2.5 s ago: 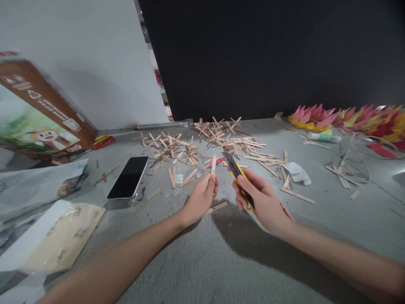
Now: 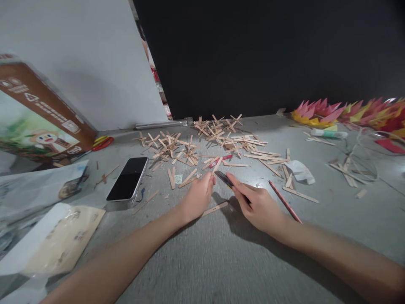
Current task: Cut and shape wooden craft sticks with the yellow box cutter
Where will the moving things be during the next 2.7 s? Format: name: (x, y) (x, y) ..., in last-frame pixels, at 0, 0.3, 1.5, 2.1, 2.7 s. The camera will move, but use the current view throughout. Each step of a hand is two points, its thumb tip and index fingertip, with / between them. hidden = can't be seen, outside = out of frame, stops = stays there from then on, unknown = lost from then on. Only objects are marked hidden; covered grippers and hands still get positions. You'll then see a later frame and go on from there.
yellow box cutter: (235, 187) (235, 189) (234, 199) (238, 204) (238, 202)
wooden craft stick: (215, 169) (215, 169) (211, 168) (224, 175) (224, 177)
left hand: (213, 177)/(212, 187) (213, 178)/(212, 187) (211, 175)/(213, 184) (232, 195)/(229, 196) (229, 202)/(228, 199)
right hand: (236, 192)/(227, 173) (235, 194)/(226, 176) (231, 187)/(221, 181) (240, 191)/(222, 179) (240, 191)/(224, 187)

